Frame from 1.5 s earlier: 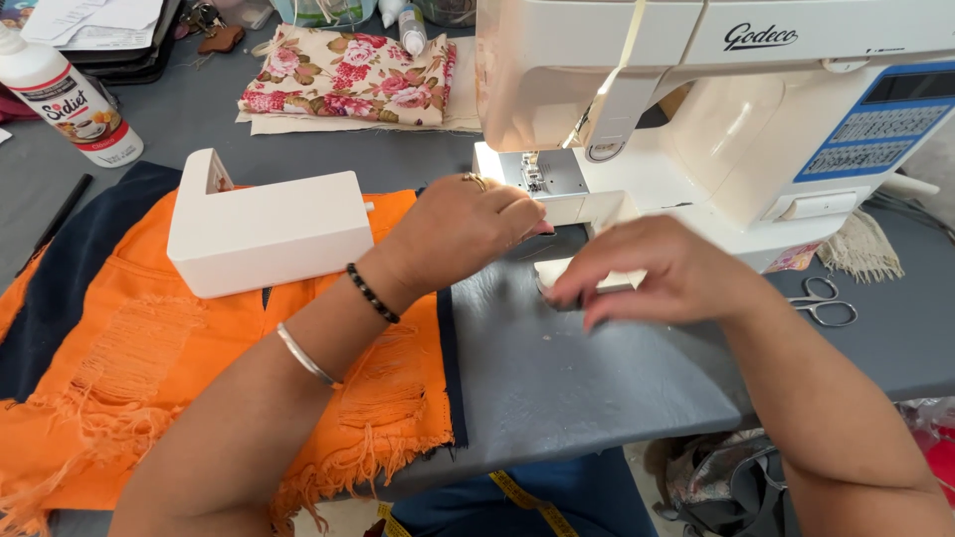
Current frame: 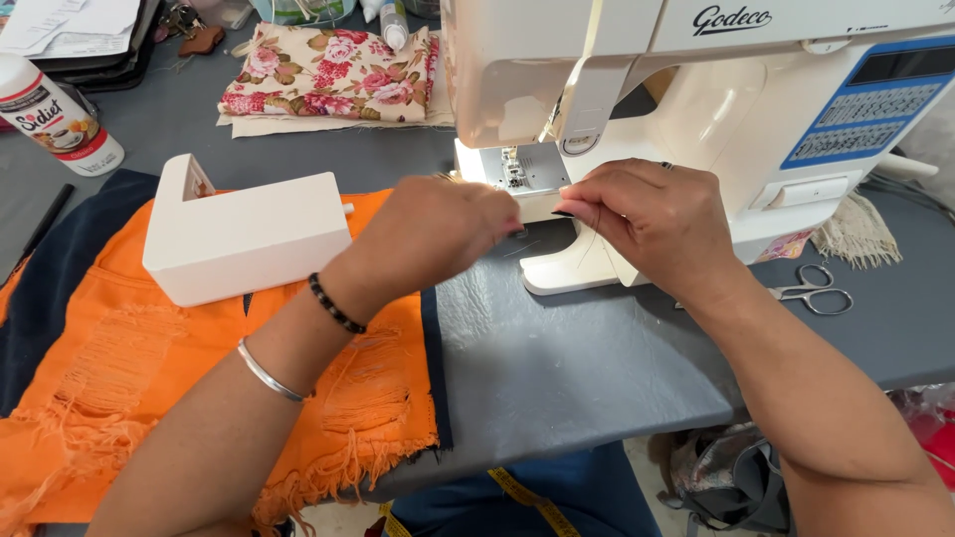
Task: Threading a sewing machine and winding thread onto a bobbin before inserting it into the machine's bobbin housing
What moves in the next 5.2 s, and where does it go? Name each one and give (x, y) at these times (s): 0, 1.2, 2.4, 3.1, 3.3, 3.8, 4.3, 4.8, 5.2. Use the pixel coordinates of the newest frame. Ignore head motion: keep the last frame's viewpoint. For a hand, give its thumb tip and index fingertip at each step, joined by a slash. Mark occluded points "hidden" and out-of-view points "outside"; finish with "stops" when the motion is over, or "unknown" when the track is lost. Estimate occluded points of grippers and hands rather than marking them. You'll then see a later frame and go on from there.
thin sewing thread: (537, 203) (531, 194) (509, 210) (527, 195) (532, 196) (518, 209) (541, 209) (546, 223) hidden
left hand: (510, 222)/(486, 227) (472, 197)/(474, 209) (500, 244)/(489, 243) (490, 188)/(467, 215) (502, 193)/(486, 219) (531, 312)/(510, 321) (511, 231)/(523, 236) (529, 226)/(530, 234) (531, 226)/(537, 230)
right hand: (564, 196)/(573, 199) (562, 195)/(570, 201) (552, 203)/(562, 211) (554, 204)/(561, 212) (554, 202)/(561, 210) (552, 206)/(561, 211) (556, 205)/(564, 209) (557, 226)/(566, 232) (554, 230)/(541, 196)

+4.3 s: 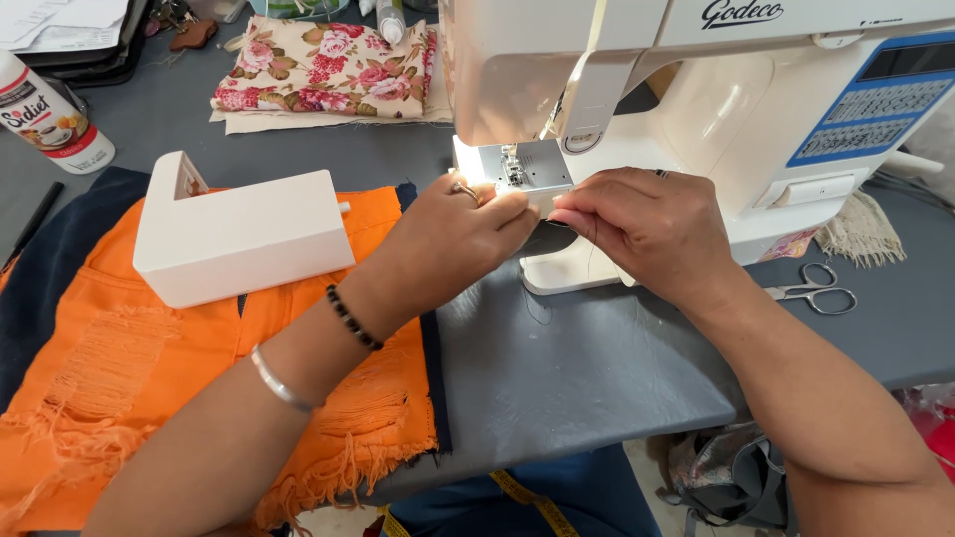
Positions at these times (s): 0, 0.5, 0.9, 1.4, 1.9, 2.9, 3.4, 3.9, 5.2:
white plastic sewing machine extension table: (242, 234) (242, 234) (242, 234) (242, 234) (242, 234) (242, 234) (242, 234) (357, 239) (541, 244)
left hand: (512, 231)/(524, 236) (530, 226)/(532, 234) (533, 227)/(539, 231) (529, 224)/(535, 211) (464, 219)/(518, 182) (470, 218)/(471, 199) (273, 279)/(252, 189) (336, 336)/(290, 194) (529, 226)/(475, 150)
right hand: (558, 205)/(567, 209) (559, 227)/(569, 233) (557, 231)/(543, 195) (541, 226)/(526, 226) (542, 235)/(522, 233) (610, 134)/(611, 137) (624, 154)/(630, 165) (625, 147)/(618, 154) unknown

